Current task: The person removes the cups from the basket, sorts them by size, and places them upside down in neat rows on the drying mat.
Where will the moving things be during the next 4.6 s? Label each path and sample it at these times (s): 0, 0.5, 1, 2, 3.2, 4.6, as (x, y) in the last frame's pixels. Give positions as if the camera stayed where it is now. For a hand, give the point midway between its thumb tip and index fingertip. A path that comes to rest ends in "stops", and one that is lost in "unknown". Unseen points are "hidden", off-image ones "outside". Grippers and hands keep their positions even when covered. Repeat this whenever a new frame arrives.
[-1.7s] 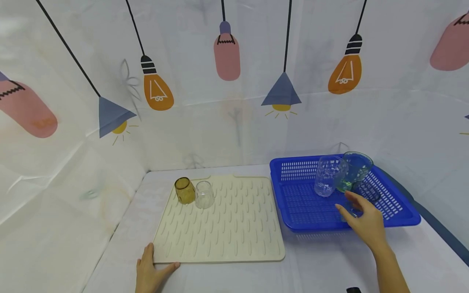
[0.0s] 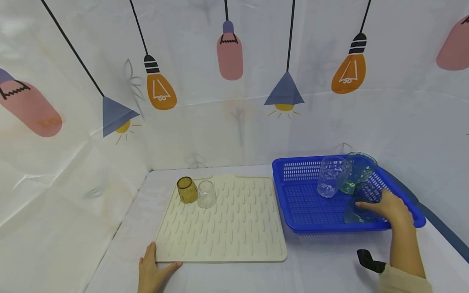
smoky gray glass cup: (367, 196) (364, 197) (363, 198) (357, 206) (365, 199) (320, 195)
short pale green glass cup: (359, 213) (357, 213) (353, 213) (337, 212) stops
left hand: (163, 258) (163, 258) (163, 258) (163, 258) (163, 258) (212, 224)

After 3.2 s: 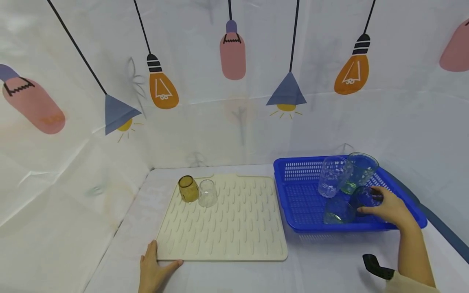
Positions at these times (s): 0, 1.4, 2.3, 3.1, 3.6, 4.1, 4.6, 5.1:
smoky gray glass cup: (366, 200) (321, 196) (279, 209) (261, 218) (258, 220) stops
left hand: (164, 256) (213, 223) (245, 215) (260, 216) (259, 219) (258, 221) (244, 218) (243, 217)
right hand: (370, 200) (326, 192) (280, 206) (262, 216) (256, 221) (259, 222) (269, 222) (267, 222)

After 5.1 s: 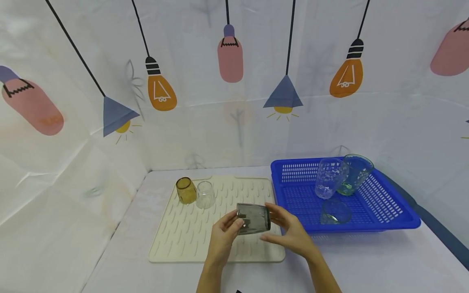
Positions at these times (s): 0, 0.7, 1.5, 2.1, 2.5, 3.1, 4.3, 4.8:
smoky gray glass cup: (253, 219) (257, 216) (252, 211) (245, 196) (239, 192) (227, 193) (223, 195) (223, 195)
left hand: (241, 218) (234, 224) (163, 257) (159, 261) stops
right hand: (265, 222) (264, 216) (260, 209) (250, 192) (242, 188) (228, 188) (239, 194) (280, 193)

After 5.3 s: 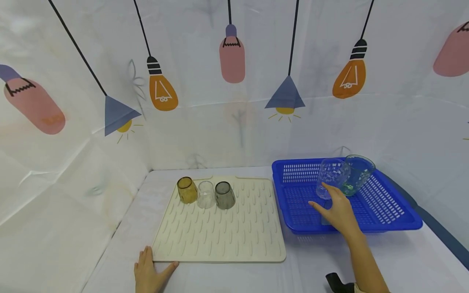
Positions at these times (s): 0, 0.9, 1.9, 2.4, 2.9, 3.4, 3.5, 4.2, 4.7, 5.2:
short pale green glass cup: (331, 214) (335, 212) (333, 211) (328, 207) (319, 202) (303, 204) (299, 205) (271, 213) (259, 217) (257, 217)
left hand: (160, 261) (160, 260) (160, 260) (170, 248) (195, 230) (227, 218) (232, 217) (259, 215) stops
right hand: (320, 196) (331, 210) (335, 212) (331, 205) (325, 199) (307, 201) (303, 202) (273, 213) (262, 219) (259, 220)

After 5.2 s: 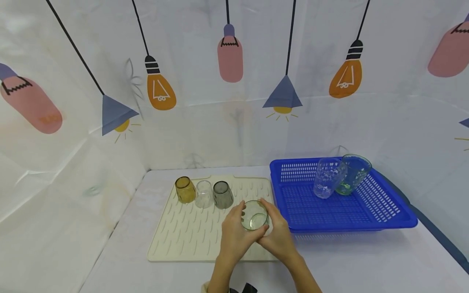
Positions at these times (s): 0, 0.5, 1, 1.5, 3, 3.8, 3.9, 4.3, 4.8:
short pale green glass cup: (255, 216) (250, 216) (248, 215) (251, 216) (257, 206) (251, 198) (250, 198) (247, 198) (245, 198)
left hand: (257, 215) (250, 215) (239, 213) (238, 213) (233, 227) (168, 249) (167, 252) (166, 258) (165, 259)
right hand: (257, 218) (260, 220) (261, 221) (257, 221) (264, 208) (254, 196) (253, 195) (250, 195) (245, 194)

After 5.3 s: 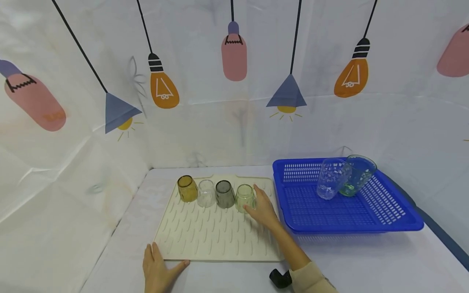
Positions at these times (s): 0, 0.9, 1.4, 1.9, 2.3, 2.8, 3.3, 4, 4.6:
tall clear glass cup: (331, 179) (331, 179) (331, 179) (331, 179) (329, 178) (327, 178) (324, 181) (317, 179) (292, 195)
left hand: (167, 258) (163, 253) (171, 237) (192, 224) (208, 219) (214, 221) (221, 222) (237, 215) (253, 202)
right hand: (250, 197) (305, 174) (334, 166) (341, 167) (336, 168) (337, 168) (330, 172) (325, 168) (292, 183)

